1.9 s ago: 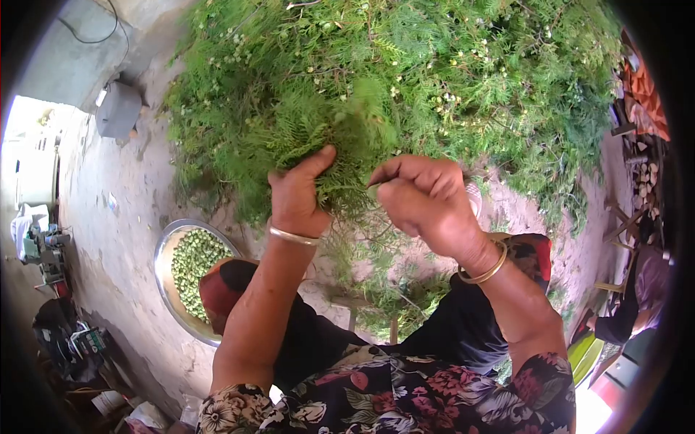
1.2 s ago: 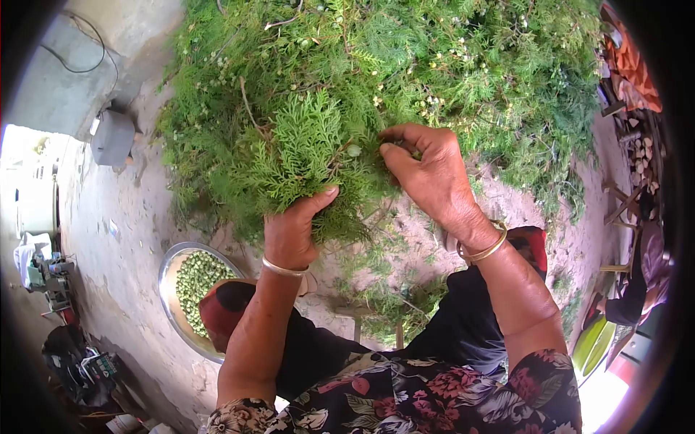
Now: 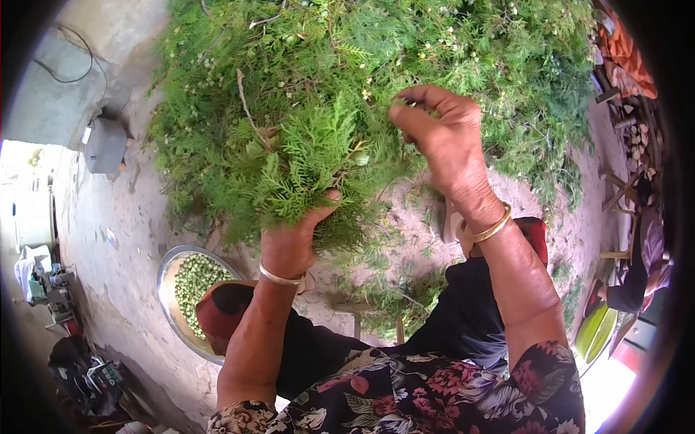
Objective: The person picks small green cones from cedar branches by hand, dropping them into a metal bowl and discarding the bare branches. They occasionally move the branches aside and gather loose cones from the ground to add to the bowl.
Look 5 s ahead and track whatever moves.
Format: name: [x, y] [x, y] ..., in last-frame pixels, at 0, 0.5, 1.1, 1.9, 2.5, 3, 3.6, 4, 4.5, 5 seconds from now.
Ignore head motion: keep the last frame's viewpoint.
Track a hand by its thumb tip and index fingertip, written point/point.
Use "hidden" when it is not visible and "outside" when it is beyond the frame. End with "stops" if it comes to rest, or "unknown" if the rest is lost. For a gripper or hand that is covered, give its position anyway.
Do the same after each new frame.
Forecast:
large leafy cedar branch: [312, 168] [296, 157] [303, 161] [290, 160] [293, 161] [324, 165] [346, 181] [353, 188] [350, 178] [344, 172]
handful of green cones: hidden hidden [378, 177] hidden hidden hidden hidden [387, 166] [395, 169] [415, 167]
left hand: [320, 223]/[334, 190] [323, 200]/[331, 181] [335, 203]/[335, 180] [319, 181]/[316, 165] [326, 187]/[326, 173] [341, 212]/[333, 184] [333, 214]/[327, 172] [338, 211]/[332, 175] [335, 199]/[330, 172] [328, 202]/[319, 182]
right hand: [393, 115]/[392, 112] [375, 142]/[373, 134] [351, 190]/[351, 179] [368, 153]/[362, 150] [368, 139]/[364, 136] [372, 152]/[368, 148] [411, 129]/[395, 118] [372, 173]/[367, 158] [365, 184]/[365, 178] [410, 153]/[392, 162]

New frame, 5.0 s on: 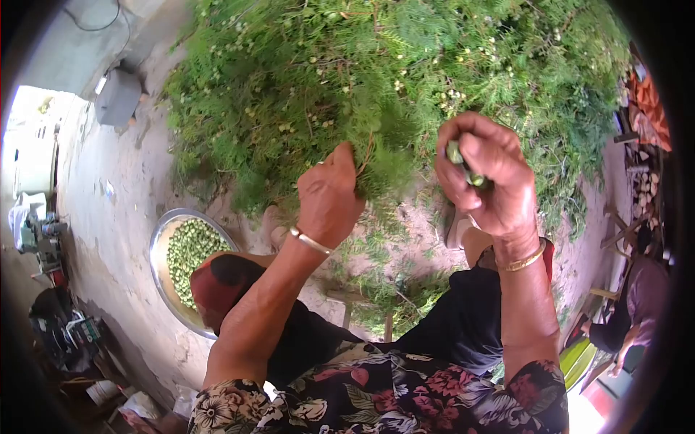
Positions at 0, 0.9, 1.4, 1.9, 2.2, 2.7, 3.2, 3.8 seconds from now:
large leafy cedar branch: [374, 157] [375, 162] [373, 173] [378, 165] [392, 175] [398, 183] [402, 180] [392, 182]
handful of green cones: [465, 165] [432, 175] [461, 165] [492, 155] [478, 168] [494, 154] [507, 142] hidden
left hand: [351, 185]/[347, 163] [355, 188]/[352, 162] [355, 170]/[348, 163] [346, 177]/[365, 129] [356, 185]/[388, 149] [363, 194]/[393, 154] [363, 198]/[382, 157] [363, 200]/[368, 154]
right hand: [463, 150]/[441, 155] [404, 185]/[402, 169] [393, 238]/[385, 226] [493, 126]/[472, 127] [467, 122]/[460, 137] [433, 153]/[437, 161] [509, 105]/[498, 113] [432, 162]/[417, 147]

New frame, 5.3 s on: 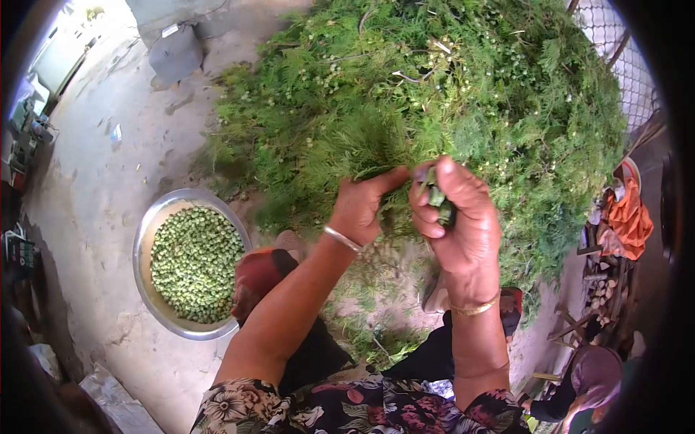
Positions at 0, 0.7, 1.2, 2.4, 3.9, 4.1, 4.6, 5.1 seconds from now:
large leafy cedar branch: [364, 150] [399, 180] hidden [359, 190] [457, 220] [463, 222] [445, 235] [442, 241]
handful of green cones: [438, 199] [386, 209] [345, 217] hidden hidden hidden hidden hidden
left hand: [401, 185]/[404, 166] [427, 211]/[430, 190] [405, 185]/[393, 177] [338, 149]/[352, 148] [426, 259]/[437, 217] [436, 278]/[451, 234] [438, 231]/[424, 225] [423, 206]/[425, 207]
right hand: [452, 156]/[426, 171] [429, 185]/[431, 208] [342, 171]/[320, 178] [407, 272]/[406, 264] [448, 231]/[434, 220] [449, 233]/[439, 232] [426, 261]/[431, 249] [429, 274]/[434, 258]

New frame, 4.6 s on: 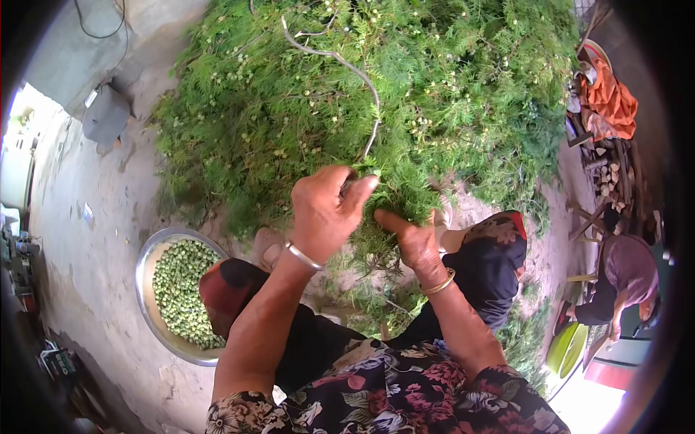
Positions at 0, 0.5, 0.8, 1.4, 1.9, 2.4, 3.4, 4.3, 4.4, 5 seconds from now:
large leafy cedar branch: [391, 179] [389, 187] [426, 206] [478, 220] [557, 292] hidden hidden hidden hidden hidden
small forked cedar sprig: hidden hidden hidden hidden hidden hidden [377, 48] [396, 91] [411, 98] [416, 115]
left hand: [369, 181]/[352, 180] [336, 161]/[340, 161] [257, 135]/[276, 124] [165, 308]/[165, 311] [361, 257]/[357, 245] [375, 279]/[369, 274] [379, 72]/[365, 68] [383, 127]/[381, 136] [394, 135]/[387, 146] [372, 138]/[363, 128]
right hand: [380, 215]/[382, 200] [387, 228]/[388, 209] [421, 232]/[408, 226] [478, 249]/[455, 242] [578, 316]/[569, 294] [572, 336]/[570, 334] [435, 163]/[443, 156] [426, 133]/[428, 141] [422, 127]/[424, 140] [415, 120]/[407, 126]

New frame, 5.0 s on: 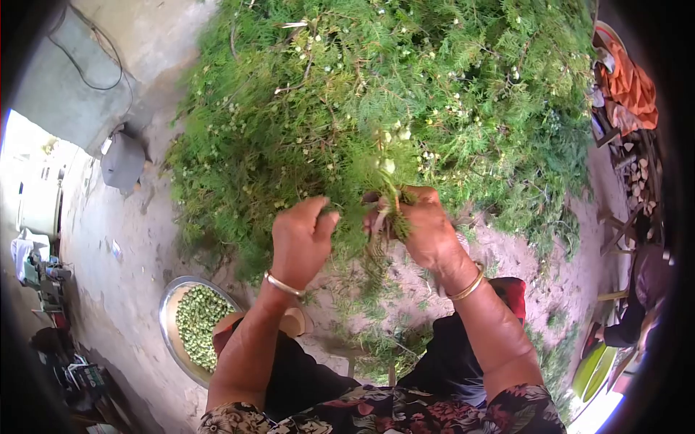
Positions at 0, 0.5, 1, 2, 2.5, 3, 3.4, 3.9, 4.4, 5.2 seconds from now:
small forked cedar sprig: [383, 190] [349, 217] [346, 220] [348, 221] [353, 216] [347, 216] [343, 216] [355, 210] [355, 215] [343, 225]
handful of green cones: hidden hidden [270, 180] [249, 194] hidden hidden hidden [235, 186] [242, 191] hidden
left hand: [337, 218]/[327, 208] [296, 188]/[279, 167] [272, 181]/[269, 171] [251, 171]/[255, 171] [261, 173]/[299, 168] [278, 179]/[295, 172] [269, 178]/[278, 171] [230, 169]/[236, 169] [230, 176]/[241, 169] [287, 187]/[291, 187]
right hand: [382, 197]/[373, 205] [357, 232]/[349, 224] [354, 244]/[344, 240] [366, 246]/[357, 242] [389, 229]/[362, 260] [408, 220]/[382, 257] [403, 223]/[377, 255] [383, 221]/[365, 247] [382, 226]/[365, 250] [357, 241]/[346, 252]

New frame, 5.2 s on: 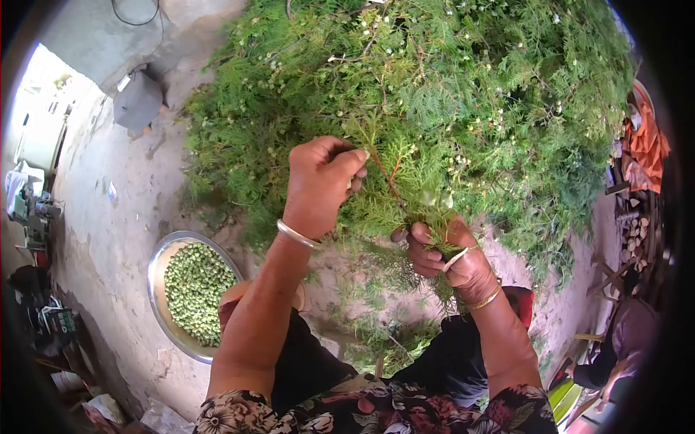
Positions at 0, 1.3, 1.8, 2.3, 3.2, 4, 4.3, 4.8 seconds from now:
small forked cedar sprig: [410, 206] [420, 197] [437, 186] [435, 184] [411, 201] [516, 186] [538, 191] [546, 196]
handful of green cones: hidden [355, 209] [317, 172] hidden hidden [219, 190] hidden hidden
left hand: [361, 154]/[361, 156] [376, 183]/[377, 185] [305, 138]/[326, 145] [389, 198]/[378, 207] [407, 212]/[404, 206] [222, 167]/[227, 160] [162, 264]/[161, 275] [155, 277]/[154, 289]
right hand: [423, 225]/[408, 235] [420, 208]/[427, 222] [435, 197]/[435, 212] [437, 196]/[440, 204] [415, 216]/[412, 219] [508, 171]/[487, 168] [537, 181]/[517, 177] [555, 227]/[523, 194]

